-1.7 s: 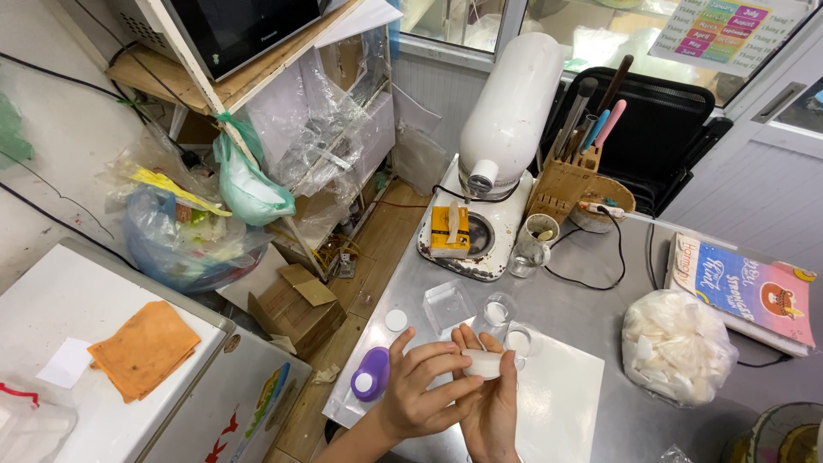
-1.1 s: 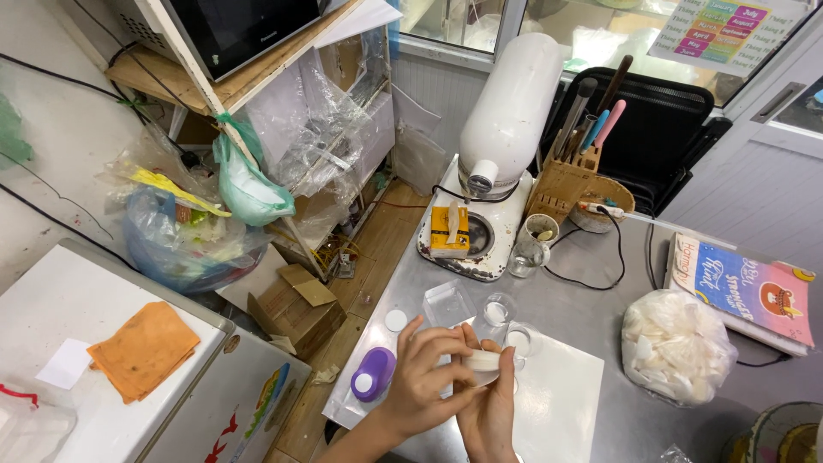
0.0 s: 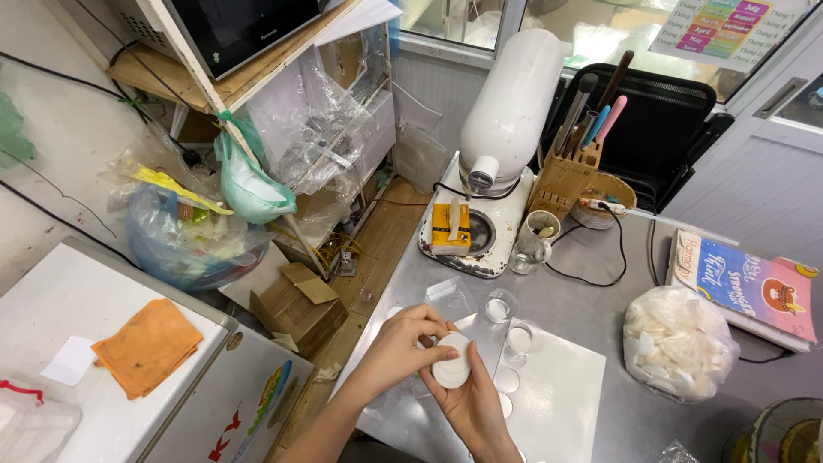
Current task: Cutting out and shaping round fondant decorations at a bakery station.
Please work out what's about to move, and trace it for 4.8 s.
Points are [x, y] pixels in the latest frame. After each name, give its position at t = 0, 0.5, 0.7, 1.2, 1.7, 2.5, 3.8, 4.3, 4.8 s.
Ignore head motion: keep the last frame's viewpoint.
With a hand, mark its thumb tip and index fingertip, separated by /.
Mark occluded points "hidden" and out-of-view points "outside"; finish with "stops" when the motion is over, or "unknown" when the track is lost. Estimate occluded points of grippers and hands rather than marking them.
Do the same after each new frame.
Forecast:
stack of white round discs: [451, 361] [458, 362] [458, 376] [451, 307] [457, 304] [455, 280] stops
clear square plastic box: [449, 301] [449, 301] [449, 301] [449, 301] [449, 301] [449, 301] [447, 295] [439, 273] [449, 286]
clear round cup with white discs: [499, 307] [499, 307] [499, 307] [499, 307] [499, 307] [499, 307] [499, 307] [487, 300] [532, 298]
clear round cup with white discs: [521, 338] [521, 338] [521, 338] [521, 338] [521, 338] [521, 338] [571, 309] [571, 297] [571, 295]
left hand: [456, 356]/[453, 341] [459, 363]/[454, 335] [464, 390]/[456, 335] [458, 318]/[450, 294] [458, 312]/[453, 296] [482, 395]/[484, 388] [446, 321]/[431, 276] [426, 284]/[429, 252] [484, 401]/[493, 392]
right hand: [475, 345]/[445, 330] [483, 345]/[452, 331] [483, 360]/[456, 348] [520, 392]/[518, 379] [490, 410]/[492, 389] [498, 387]/[491, 345] [589, 306]/[593, 313] [500, 296]/[504, 296] [547, 302]/[554, 303]

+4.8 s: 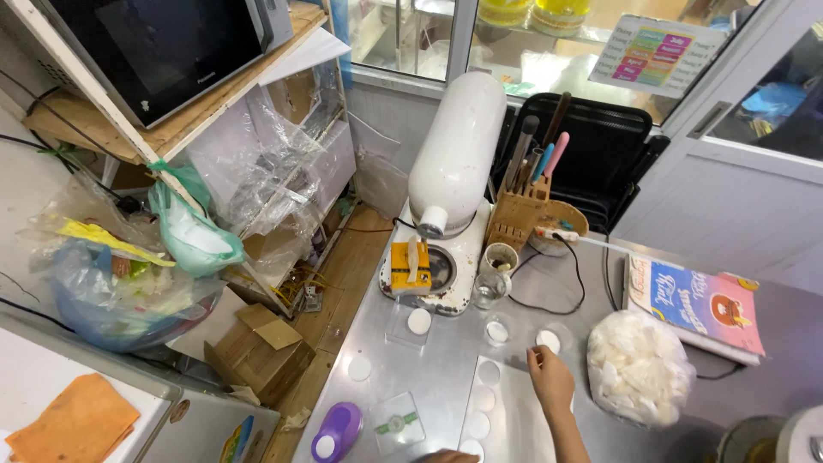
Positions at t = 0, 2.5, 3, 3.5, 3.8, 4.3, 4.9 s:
clear round cup with white discs: [550, 341] [574, 365] stops
shallow clear dish with white disc: [359, 368] [375, 388] [388, 352] [393, 365] stops
white sheet with round holes: [514, 415] hidden hidden [533, 418] [523, 425] [517, 430] [504, 422]
left hand: outside/[478, 451] [374, 405]/[375, 373] [390, 345]/[386, 334] [386, 352]/[389, 331] [450, 400]/[453, 373] [463, 396]/[465, 381] [457, 390]/[457, 377]

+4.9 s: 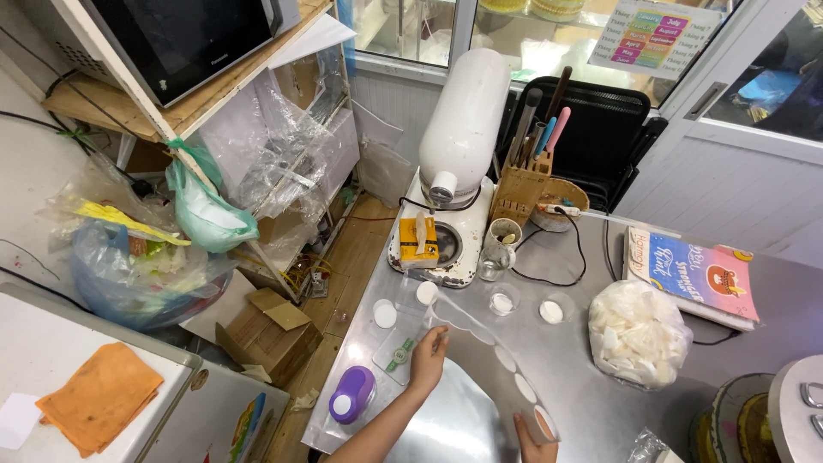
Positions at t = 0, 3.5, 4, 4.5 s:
white sheet with round holes: [491, 370] [371, 447] [473, 424] [519, 414]
purple circle punch: [351, 394] hidden [370, 392] [443, 396]
left hand: [446, 338]/[446, 327] [298, 368]/[329, 379] [381, 363]/[355, 342] [449, 417]/[459, 381]

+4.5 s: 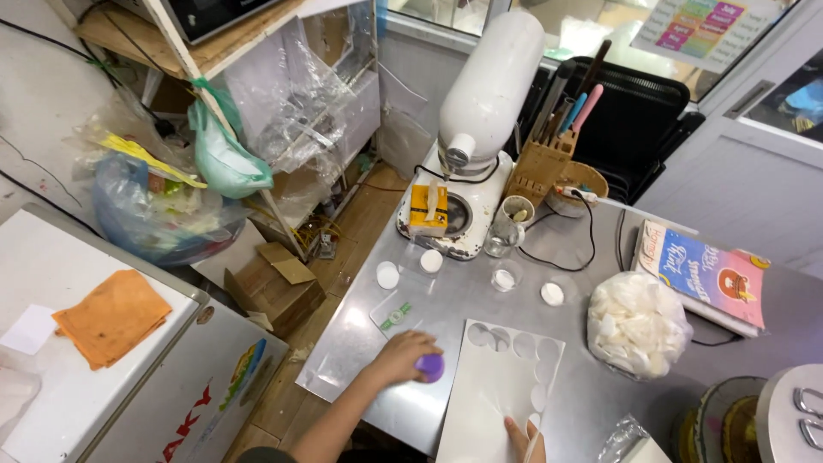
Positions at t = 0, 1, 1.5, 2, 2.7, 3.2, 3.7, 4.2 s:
white sheet with round holes: [499, 396] [467, 399] [462, 400] [468, 404] hidden hidden [475, 392] [477, 398]
purple circle punch: [424, 367] [445, 352] [444, 353] [449, 357] [450, 358] [450, 361] [452, 371] [452, 375]
left hand: [426, 387]/[441, 355] [447, 314]/[434, 302] [435, 314]/[433, 307] [453, 315]/[440, 309] [442, 318]/[437, 318] [440, 321]/[438, 333] [452, 334]/[443, 318] [451, 332]/[442, 323]
right hand: [505, 435]/[508, 429] [477, 409]/[484, 412] [470, 416]/[474, 417] [474, 419]/[481, 420] unknown

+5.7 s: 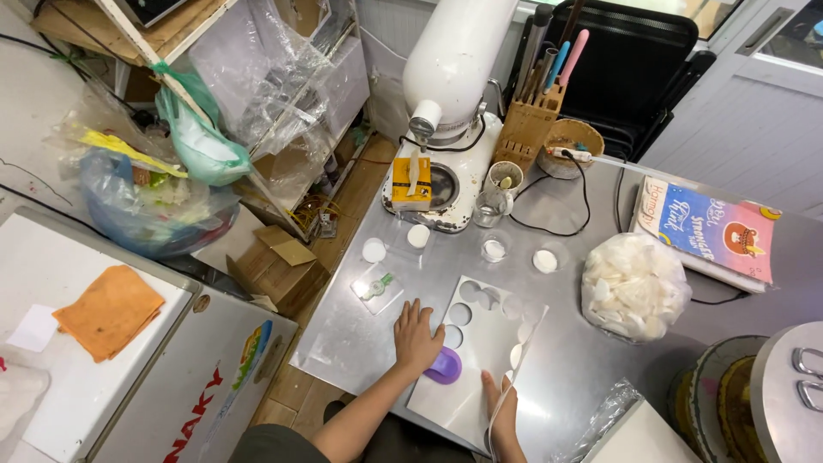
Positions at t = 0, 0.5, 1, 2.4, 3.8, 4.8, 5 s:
white sheet with round holes: [478, 360] [478, 360] [474, 364] [493, 340] [500, 343] [528, 357] [528, 359]
left hand: [441, 328]/[430, 310] [441, 327]/[430, 311] [434, 330]/[432, 315] [444, 329]/[437, 310] [440, 335]/[440, 318] [460, 354]/[448, 342] [456, 355]/[444, 356]
right hand: [485, 371]/[482, 372] [483, 374]/[482, 377] [483, 379]/[486, 380] [497, 353]/[496, 364] [508, 360]/[506, 364] [513, 374]/[514, 398] [512, 377]/[510, 397]

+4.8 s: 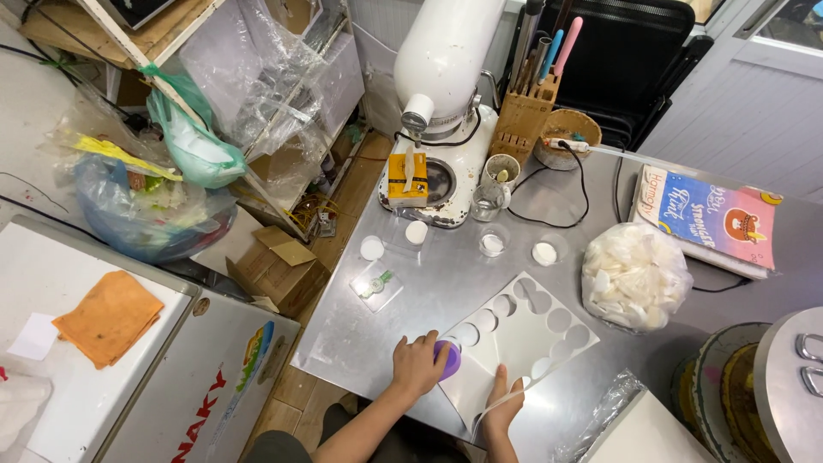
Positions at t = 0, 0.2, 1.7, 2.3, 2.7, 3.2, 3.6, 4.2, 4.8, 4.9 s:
white sheet with round holes: [517, 347] [517, 350] [507, 328] [505, 327] [506, 331] [509, 327] [502, 324] [505, 325] [498, 312] [496, 314]
purple circle punch: [442, 359] [442, 361] [437, 343] stops
left hand: [447, 346]/[435, 334] [443, 347]/[432, 348] [413, 310]/[405, 299] [431, 316]/[408, 296] [414, 322]/[416, 310] [427, 320]/[413, 299] [423, 319]/[413, 301] [421, 320]/[416, 305] stops
right hand: [503, 365]/[504, 388] [501, 367]/[500, 388] [487, 345]/[482, 362] [486, 346]/[480, 359] [486, 352]/[484, 358] [488, 341]/[484, 352] [488, 337]/[485, 340] [490, 342]/[479, 341] [483, 333]/[475, 333] [482, 332]/[474, 332]

